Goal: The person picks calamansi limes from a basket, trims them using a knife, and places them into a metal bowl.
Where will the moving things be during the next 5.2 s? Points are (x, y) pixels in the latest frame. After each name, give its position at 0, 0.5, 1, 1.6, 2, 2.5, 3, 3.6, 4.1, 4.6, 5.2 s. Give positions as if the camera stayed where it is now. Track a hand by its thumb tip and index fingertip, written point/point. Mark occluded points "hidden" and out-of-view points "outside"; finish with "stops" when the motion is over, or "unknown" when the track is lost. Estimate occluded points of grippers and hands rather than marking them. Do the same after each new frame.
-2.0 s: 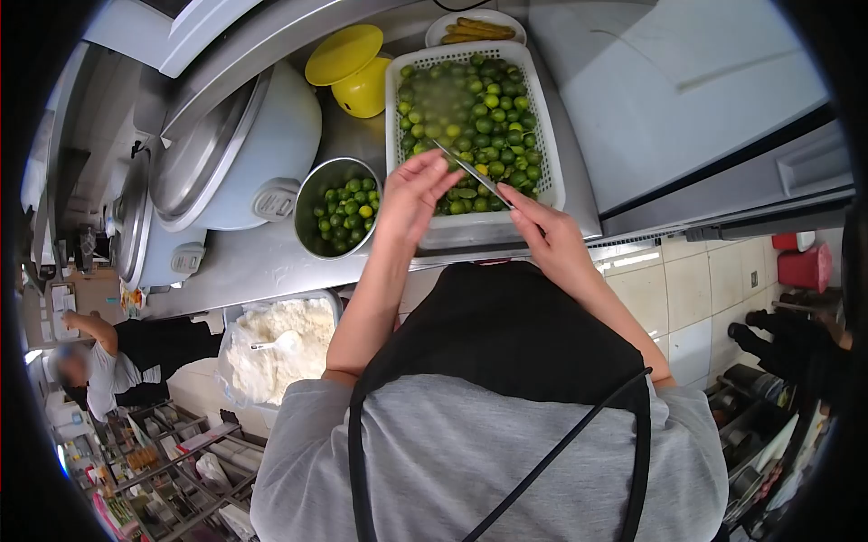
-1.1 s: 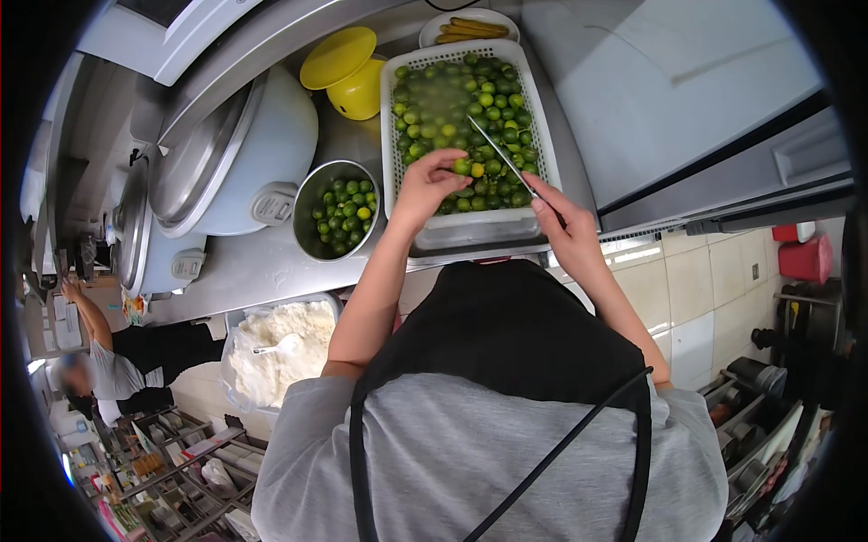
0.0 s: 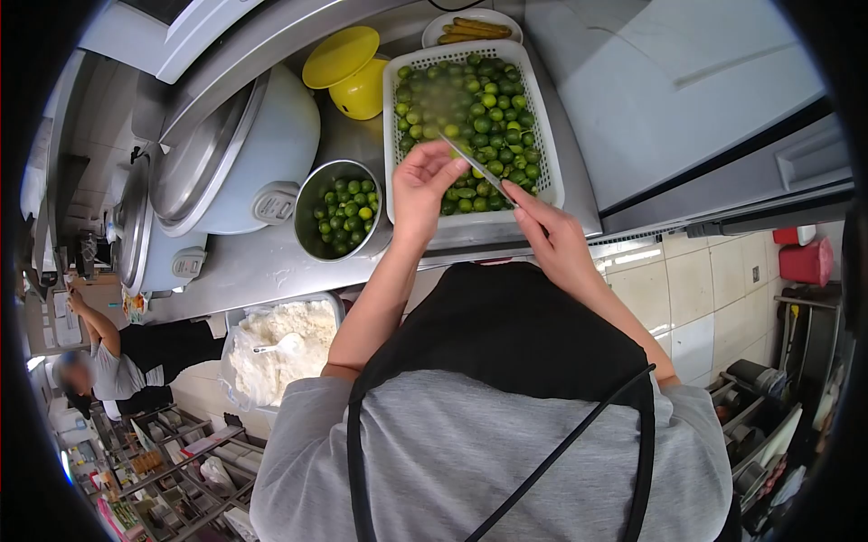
small kitchen knife: (488, 178) (506, 180) (505, 169) (482, 185) (490, 188) (485, 184) (496, 185) (497, 184) (487, 183) (486, 186) (492, 188)
green calamansi lime: (458, 152) (341, 179) hidden hidden hidden hidden hidden hidden hidden hidden hidden
green calamansi lime: hidden hidden hidden hidden hidden hidden hidden (443, 152) (453, 161) (439, 151) (359, 167)
left hand: (457, 160)/(452, 144) (342, 184)/(332, 171) (442, 185)/(443, 166) (443, 167)/(437, 150) (450, 164)/(439, 146) (447, 171)/(447, 154) (398, 198)/(402, 183) (434, 161)/(436, 143) (448, 165)/(446, 149) (443, 159)/(438, 142) (356, 172)/(352, 160)
right hand: (519, 213)/(510, 186) (533, 214)/(525, 187) (532, 206)/(526, 178) (512, 216)/(503, 190) (520, 219)/(511, 193) (514, 214)/(505, 187) (524, 216)/(516, 190) (522, 217)/(513, 188) (515, 212)/(506, 184) (515, 217)/(505, 188) (522, 217)/(511, 192)

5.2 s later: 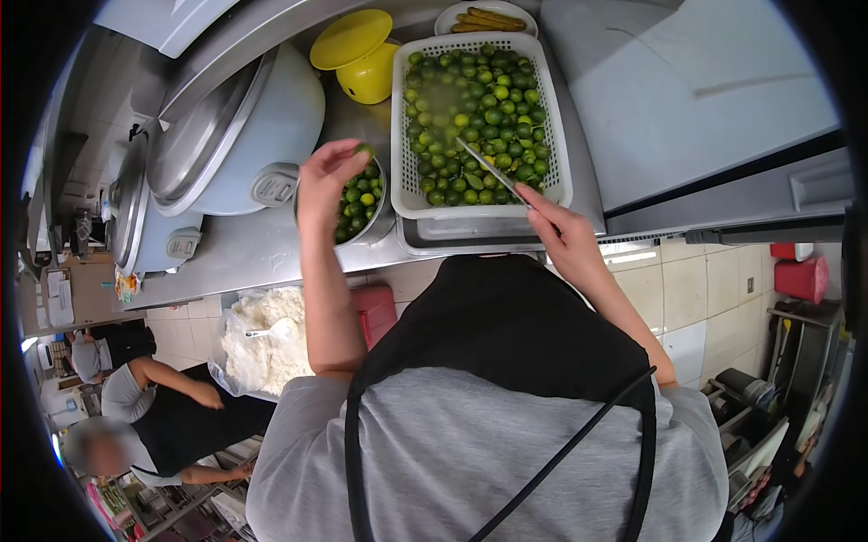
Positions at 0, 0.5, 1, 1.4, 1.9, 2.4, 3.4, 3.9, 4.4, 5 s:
small kitchen knife: (503, 180) (514, 167) (498, 171) (517, 167) (493, 168) (508, 179) (498, 172) (492, 176) (505, 163) (492, 168)
left hand: (362, 155)/(358, 143) (462, 191)/(455, 181) (456, 157)/(458, 140) (462, 157)/(466, 135) (467, 157)/(461, 139) (370, 174)/(370, 161) (448, 149)/(451, 133) (447, 150)/(446, 136) (465, 163)/(463, 143) (457, 150)/(460, 140)
right hand: (532, 212)/(522, 185) (535, 197)/(524, 174) (525, 203)/(514, 175) (534, 193)/(525, 171) (518, 199)/(508, 171) (533, 209)/(524, 184) (520, 202)/(509, 180) (519, 206)/(509, 180) (528, 190)/(521, 165) (518, 198)/(510, 171)

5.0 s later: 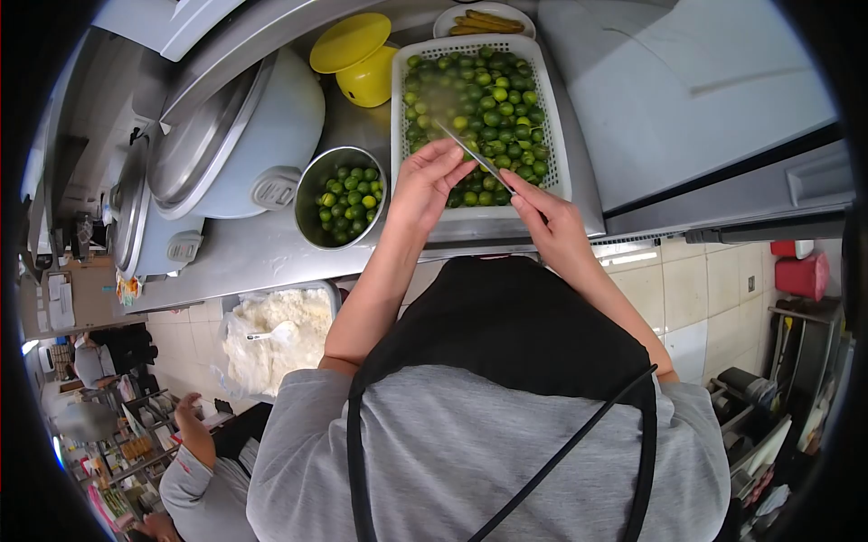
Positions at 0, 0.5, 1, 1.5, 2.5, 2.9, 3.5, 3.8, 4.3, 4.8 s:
small kitchen knife: (491, 169) (518, 179) (518, 176) (499, 185) (495, 171) (500, 187) (514, 171) (504, 187) (491, 173) (516, 184)
yellow-green calamansi lime: hidden hidden hidden (452, 150) (474, 153) (377, 150) (374, 177) stops
green calamansi lime: hidden hidden hidden hidden hidden hidden (449, 172) (459, 150) (468, 157) (337, 179)
left hand: (456, 151)/(458, 142) (379, 178)/(382, 161) (427, 181)/(428, 175) (449, 153)/(448, 131) (470, 162)/(465, 144) (367, 152)/(367, 141) (448, 182)/(451, 165) (461, 160)/(461, 137) (472, 168)/(466, 150) (344, 183)/(338, 169)
right hand: (517, 199)/(508, 172) (539, 210)/(534, 186) (543, 209)/(536, 182) (524, 213)/(515, 186) (520, 202)/(513, 176) (525, 219)/(517, 193) (536, 206)/(530, 178) (528, 215)/(521, 188) (515, 201)/(508, 175) (537, 217)/(530, 192)

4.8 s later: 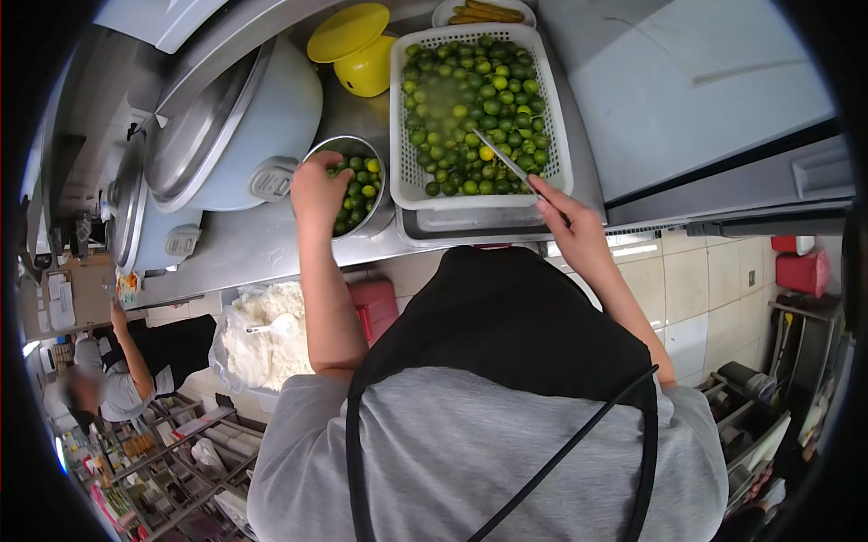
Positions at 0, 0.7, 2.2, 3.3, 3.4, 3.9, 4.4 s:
small kitchen knife: (518, 172) (507, 183) (504, 165) (512, 170) (509, 172) (541, 158) (543, 159)
green calamansi lime: hidden (465, 141) (467, 140) (467, 140) (464, 140) (423, 108) hidden
left hand: (342, 172)/(336, 158) (466, 159)/(465, 134) (456, 140)/(458, 127) (453, 140)/(461, 132) (450, 140)/(458, 131) (428, 108)/(421, 100) (471, 163)/(467, 149)
right hand: (539, 205)/(532, 180) (534, 209)/(525, 187) (529, 197)/(520, 169) (540, 202)/(531, 176) (537, 205)/(528, 179) (562, 197)/(555, 173) (564, 199)/(559, 175)

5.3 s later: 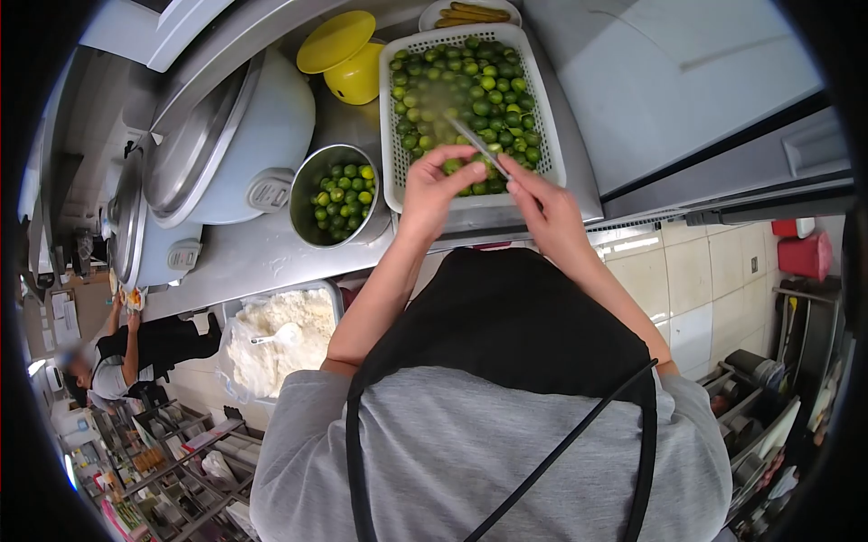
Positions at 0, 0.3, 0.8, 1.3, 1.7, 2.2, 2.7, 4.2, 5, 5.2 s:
small kitchen knife: (494, 160) (490, 178) (492, 172) (527, 150) (525, 156) (494, 163) (512, 151) (527, 152) (501, 164) (501, 163)
green calamansi lime: (454, 167) (424, 152) (436, 139) hidden hidden hidden hidden hidden hidden hidden
green calamansi lime: hidden hidden hidden hidden (464, 133) (459, 144) (461, 143) (415, 90) hidden hidden
yellow calamansi lime: (478, 154) (478, 154) (478, 154) (478, 154) (478, 154) (478, 154) (478, 154) (478, 154) (454, 137) (456, 140)
left hand: (473, 165)/(472, 148) (447, 150)/(443, 134) (420, 141)/(426, 132) (446, 153)/(446, 139) (462, 146)/(464, 130) (459, 148)/(454, 133) (444, 142)/(457, 130) (422, 92)/(415, 82) (450, 142)/(453, 123) (443, 140)/(445, 119)
right hand: (514, 188)/(506, 163) (519, 208)/(509, 181) (515, 197)/(504, 172) (547, 181)/(542, 158) (546, 190)/(540, 166) (518, 193)/(510, 169) (531, 181)/(524, 159) (541, 183)/(535, 162) (522, 189)/(512, 168) (522, 190)/(512, 170)

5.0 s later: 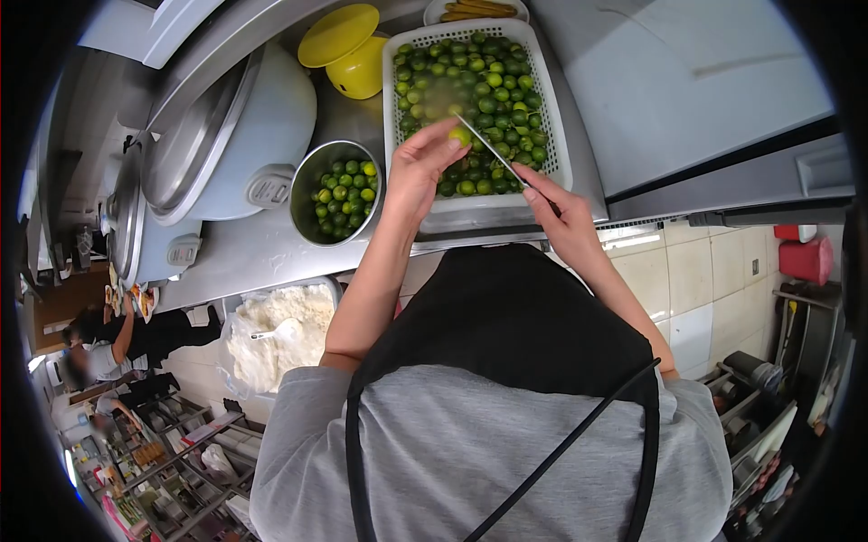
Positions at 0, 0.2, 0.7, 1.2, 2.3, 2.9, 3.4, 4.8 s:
small kitchen knife: (507, 165) (508, 165) (509, 162) (497, 169) (524, 155) (498, 172) (498, 170) (512, 169)
yellow calamansi lime: (460, 137) (462, 140) (463, 141) (469, 142) (366, 177) stops
green calamansi lime: hidden hidden hidden hidden (468, 164) (449, 144) (451, 143) (350, 166)
left hand: (455, 142)/(458, 122) (448, 140)/(451, 118) (461, 150)/(466, 125) (467, 154)/(459, 134) (461, 182)/(464, 165) (439, 149)/(442, 134) (450, 147)/(448, 129) (355, 167)/(346, 152)
right hand: (528, 192)/(518, 170) (529, 194)/(519, 172) (531, 195)/(522, 172) (524, 202)/(516, 174) (544, 185)/(535, 164) (522, 202)/(511, 177) (527, 206)/(518, 176) (538, 202)/(528, 176)

